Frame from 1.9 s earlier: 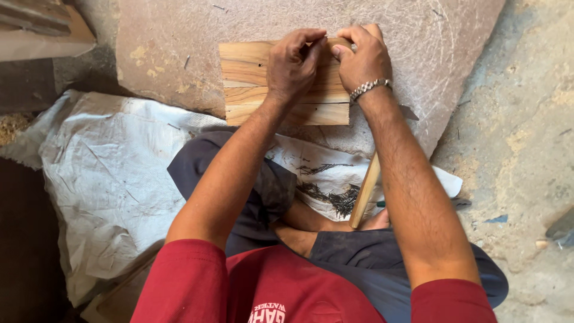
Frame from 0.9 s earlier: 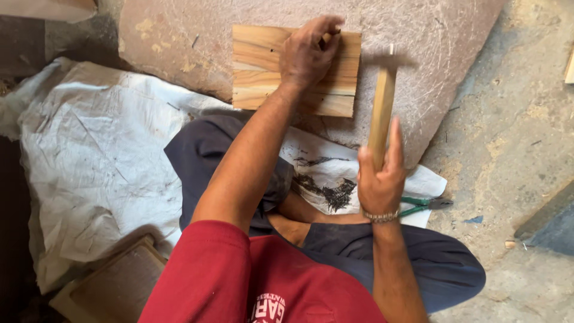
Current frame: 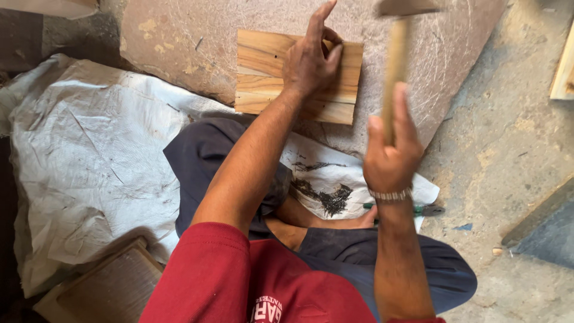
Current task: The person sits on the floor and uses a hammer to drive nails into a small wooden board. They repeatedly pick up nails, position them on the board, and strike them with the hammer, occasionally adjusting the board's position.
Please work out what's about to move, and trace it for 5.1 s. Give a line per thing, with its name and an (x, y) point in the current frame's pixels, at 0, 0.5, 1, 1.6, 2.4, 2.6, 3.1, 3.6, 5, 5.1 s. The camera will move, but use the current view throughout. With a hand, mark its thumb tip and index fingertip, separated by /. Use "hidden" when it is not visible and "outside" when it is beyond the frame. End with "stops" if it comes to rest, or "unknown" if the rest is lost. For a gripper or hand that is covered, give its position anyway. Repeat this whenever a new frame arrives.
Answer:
hammer with wooden handle: (396, 67) (479, 68) (362, 88) (388, 156) (391, 161) (394, 154) (394, 160) (393, 157) (389, 118) (389, 118)
left hand: (338, 47)/(328, 2) (325, 47)/(324, 12) (326, 45)/(324, 19) (348, 147)/(341, 140) (338, 208)/(337, 206) (340, 202)/(343, 199) (338, 199)/(345, 195) (344, 198)/(348, 194) (258, 19)/(261, 9) (260, 18)/(263, 8)
right hand: (376, 123)/(402, 100) (409, 129)/(450, 121) (353, 125)/(372, 92) (381, 165)/(396, 146) (381, 166)/(400, 148) (382, 165)/(401, 144) (383, 165)/(403, 146) (385, 162)/(404, 145) (277, 31)/(277, 28) (277, 29)/(277, 27)

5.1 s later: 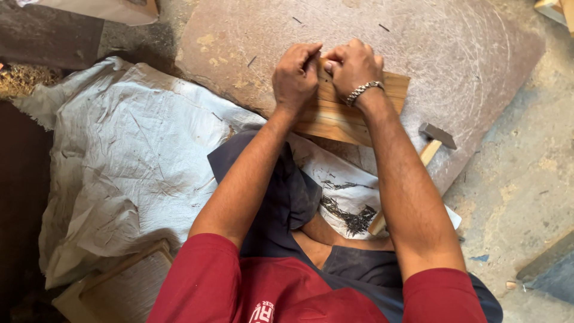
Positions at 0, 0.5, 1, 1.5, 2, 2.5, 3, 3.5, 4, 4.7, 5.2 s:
hammer with wooden handle: (426, 157) (426, 157) (426, 157) (426, 157) (412, 182) (385, 162) (348, 106) (369, 95) (411, 84) (358, 110) (435, 187)
left hand: (314, 56)/(319, 47) (315, 55)/(321, 48) (316, 55)/(322, 48) (321, 55)/(324, 49) (315, 61)/(316, 39) (317, 65)/(308, 32) (314, 63)/(299, 25) (309, 64)/(292, 24) (299, 64)/(292, 34) (301, 59)/(293, 39) (336, 82)/(330, 52)
right hand: (326, 66)/(326, 63) (329, 64)/(321, 60) (329, 63)/(322, 61) (332, 64)/(334, 49) (384, 194)/(402, 193) (364, 189)/(395, 159) (343, 143)/(357, 109) (354, 143)/(376, 111) (379, 140)/(409, 120) (347, 144)/(361, 115) (405, 197)/(437, 177)

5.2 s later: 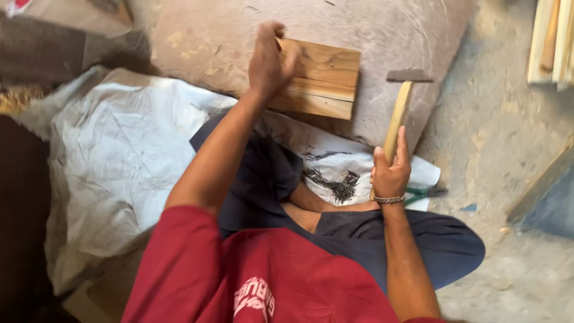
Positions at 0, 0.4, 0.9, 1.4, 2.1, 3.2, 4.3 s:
hammer with wooden handle: (395, 127) (400, 145) (410, 141) (376, 148) (408, 139) (420, 116) (378, 69)
small slatted wooden board: (305, 77) (304, 73) (298, 64) stops
left hand: (293, 60)/(281, 35) (338, 110)/(340, 49) (354, 145)/(352, 116) (337, 199)/(336, 196) (342, 108)/(343, 110) (363, 32)/(365, 29) (348, 46)/(341, 7)
right hand: (377, 149)/(403, 125) (380, 158)/(398, 142) (388, 151)/(405, 135) (353, 158)/(377, 134) (389, 145)/(403, 130) (401, 136)/(399, 126) (366, 119)/(384, 89)

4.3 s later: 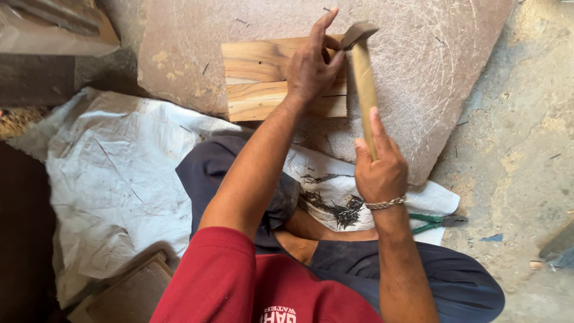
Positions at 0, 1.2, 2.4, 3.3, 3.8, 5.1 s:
hammer with wooden handle: (366, 90) (529, 123) (392, 163) (388, 158) (393, 158) (400, 152)
left hand: (341, 53)/(329, 9) (319, 52)/(317, 12) (330, 46)/(325, 50) (342, 227)/(338, 213) (342, 229)/(341, 216) (345, 123)/(348, 107)
right hand: (356, 142)/(375, 110) (450, 151)/(509, 137) (377, 183)/(398, 164) (375, 176)/(392, 157) (381, 177)/(399, 157) (387, 170)/(404, 150)

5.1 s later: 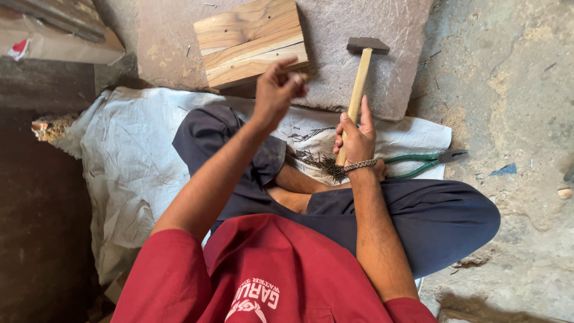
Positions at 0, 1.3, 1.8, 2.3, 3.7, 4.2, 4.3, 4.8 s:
hammer with wooden handle: (356, 97) (365, 84) (344, 69) (329, 38) (331, 75) (353, 104) stops
small slatted wooden board: (251, 40) (251, 40) (251, 40) (251, 40) (251, 40) (251, 40) (251, 40) (263, 53)
left hand: (297, 80)/(296, 64) (306, 19)/(308, 15) (303, 33)/(303, 20) (305, 37)/outside (293, 29)/(281, 2) (295, 26)/(286, 1) (297, 26)/outside (286, 65)/(270, 13)
right hand: (344, 115)/(364, 95) (351, 104)/(369, 90) (333, 108)/(351, 81) (326, 95)/(340, 61) (331, 117)/(341, 90) (340, 131)/(362, 105) (341, 131)/(363, 105) (342, 123)/(365, 96)

